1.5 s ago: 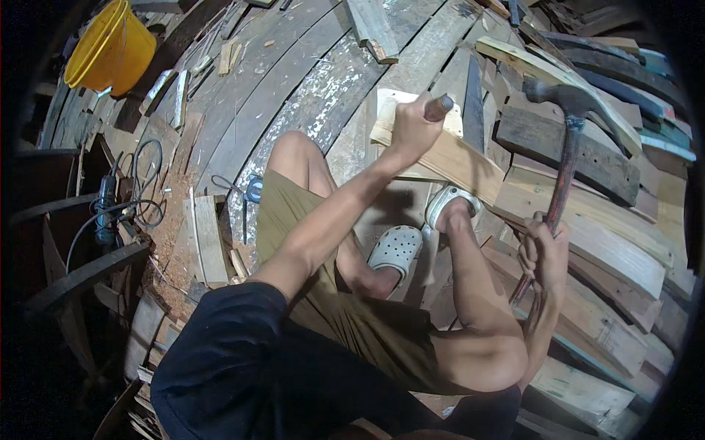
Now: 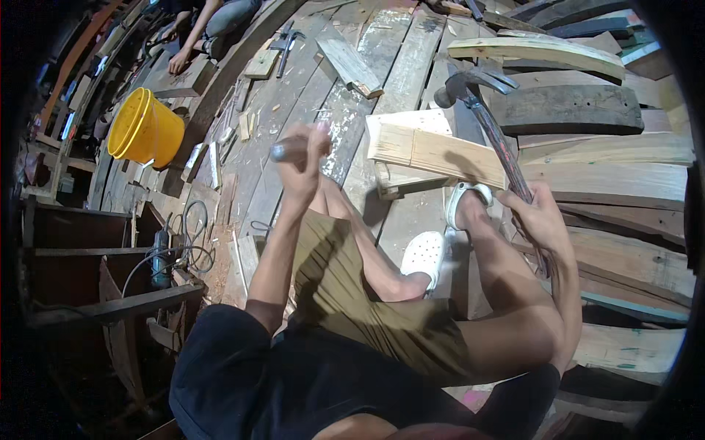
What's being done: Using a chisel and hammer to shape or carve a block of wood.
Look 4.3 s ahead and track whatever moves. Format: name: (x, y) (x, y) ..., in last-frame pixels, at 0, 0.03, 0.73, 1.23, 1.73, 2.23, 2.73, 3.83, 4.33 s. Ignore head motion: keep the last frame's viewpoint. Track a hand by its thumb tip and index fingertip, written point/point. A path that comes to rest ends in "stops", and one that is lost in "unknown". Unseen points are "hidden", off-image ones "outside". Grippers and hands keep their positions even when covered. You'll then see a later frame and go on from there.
claw hammer with dark, red-flecked handle: (501, 148) (484, 145) (500, 149) (485, 140) (486, 156) (484, 158) (477, 148) (459, 99) (449, 98)
wood-handled chisel with metal cap: (297, 152) (271, 164) (166, 227) (311, 119) (355, 113) (373, 102) (380, 113) (386, 114) (378, 120)
left hand: (310, 131)/(311, 153) (289, 136)/(292, 159) (160, 201)/(161, 211) (330, 95)/(320, 116) (373, 102)/(369, 114) (389, 94)/(386, 110) (398, 106)/(389, 118) (404, 114)/(396, 123) (397, 114)/(388, 126)
right hand: (488, 188)/(495, 201) (485, 187)/(493, 200) (490, 165)/(501, 178) (484, 177)/(488, 195) (488, 197)/(501, 204) (488, 199)/(497, 204) (480, 191)/(488, 202) (457, 150)/(462, 154) (461, 153)/(471, 156)

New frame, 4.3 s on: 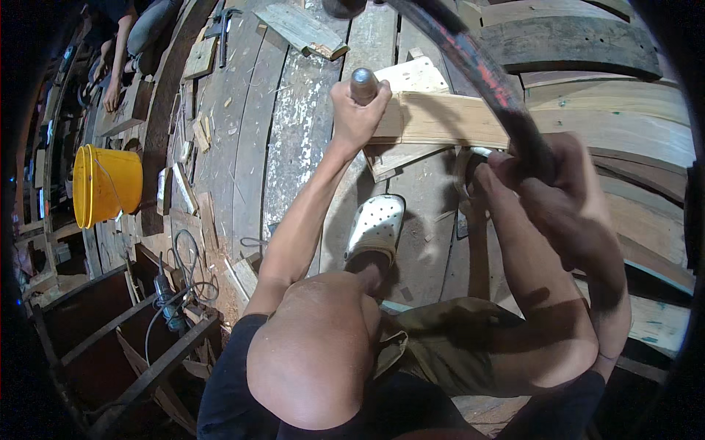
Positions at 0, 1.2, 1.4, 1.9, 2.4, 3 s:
claw hammer with dark, red-flecked handle: (476, 68) (449, 93) (424, 99) (438, 104) (453, 66) (443, 105)
right hand: (507, 166)/(513, 156) (507, 186)/(509, 184) (495, 188)/(502, 187) (499, 189)/(504, 190) (506, 182)/(511, 188) (498, 176)/(504, 188)

